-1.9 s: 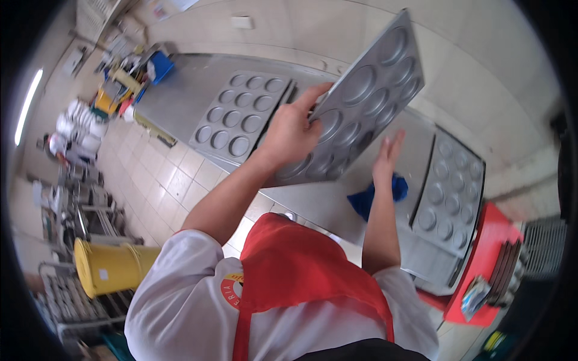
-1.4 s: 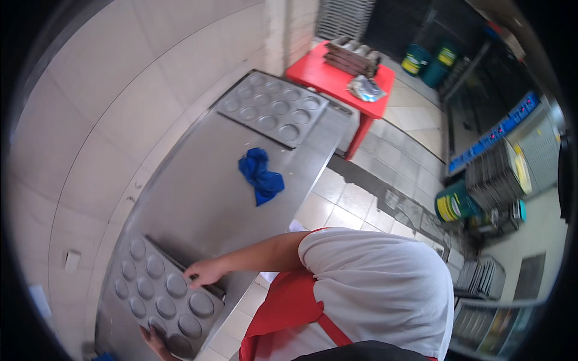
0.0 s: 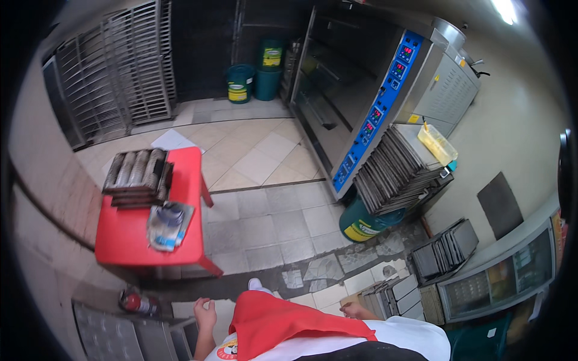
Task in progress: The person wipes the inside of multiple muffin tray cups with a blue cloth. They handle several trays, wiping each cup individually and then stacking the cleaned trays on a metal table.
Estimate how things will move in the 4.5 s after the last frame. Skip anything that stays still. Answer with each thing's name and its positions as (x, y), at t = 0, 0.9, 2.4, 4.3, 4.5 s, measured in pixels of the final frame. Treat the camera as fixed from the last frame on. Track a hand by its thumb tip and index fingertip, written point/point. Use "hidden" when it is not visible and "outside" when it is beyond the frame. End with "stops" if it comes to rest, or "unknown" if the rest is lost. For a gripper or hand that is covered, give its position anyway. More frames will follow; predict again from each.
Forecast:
left hand: (213, 301)/(209, 299) (226, 207)/(221, 215) (225, 89)/(223, 91) (232, 111)/(231, 115) (229, 119)/(230, 122)
right hand: (339, 306)/(341, 307) (325, 104)/(324, 104) (373, 35)/(371, 34) unknown

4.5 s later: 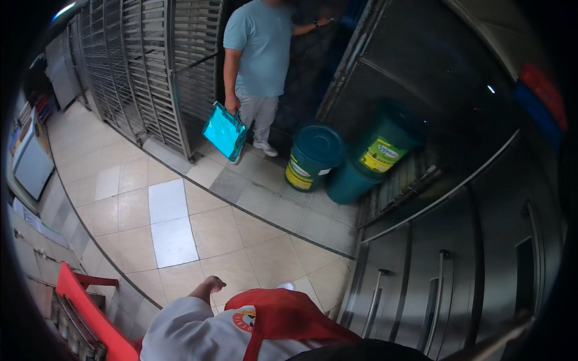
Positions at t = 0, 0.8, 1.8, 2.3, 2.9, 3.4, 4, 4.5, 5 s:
left hand: (222, 285)/(226, 284) (212, 345)/(212, 345) outside outside outside unknown

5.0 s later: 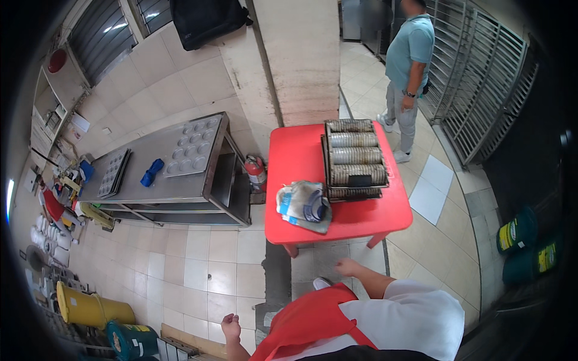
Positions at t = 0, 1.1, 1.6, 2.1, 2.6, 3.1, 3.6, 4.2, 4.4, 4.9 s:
blue cloth: (152, 171) (152, 171) (154, 177) (168, 175) (190, 159) (192, 144) (203, 140) (185, 141) (202, 143) (191, 131)
gray twelve-cup muffin tray: (193, 145) (193, 145) (193, 145) (193, 145) (186, 149) (178, 149) stops
left hand: (235, 316)/(232, 314) (156, 266)/(158, 269) (140, 239)/(143, 242) (148, 179)/(152, 178) (176, 168)/(175, 166) (169, 170)/(167, 164) stops
right hand: (333, 269)/(336, 267) (169, 201)/(173, 194) (154, 181)/(154, 174) (170, 171)/(176, 169) (194, 154)/(203, 149) (196, 146)/(198, 143) (205, 140)/(207, 137) (187, 146)/(188, 142) (204, 142)/(206, 138) (193, 133)/(196, 130)

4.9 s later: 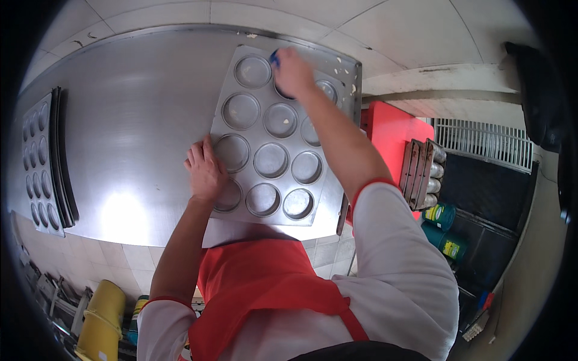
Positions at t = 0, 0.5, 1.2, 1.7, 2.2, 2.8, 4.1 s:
blue cloth: (275, 60) (246, 88) (311, 80) (302, 108) (337, 120) (313, 213) (295, 257)
left hand: (215, 162)/(206, 135) (219, 165)/(209, 137) (216, 161)/(208, 136) (209, 158)/(202, 133) (209, 155)/(203, 133) (214, 147)/(209, 126) (225, 133)/(218, 111)
right hand: (275, 64)/(280, 57) (251, 99)/(252, 92) (307, 72)/(312, 65) (295, 108)/(300, 100) (334, 104)/(339, 99) (315, 203)/(319, 197) (290, 245)/(294, 234)

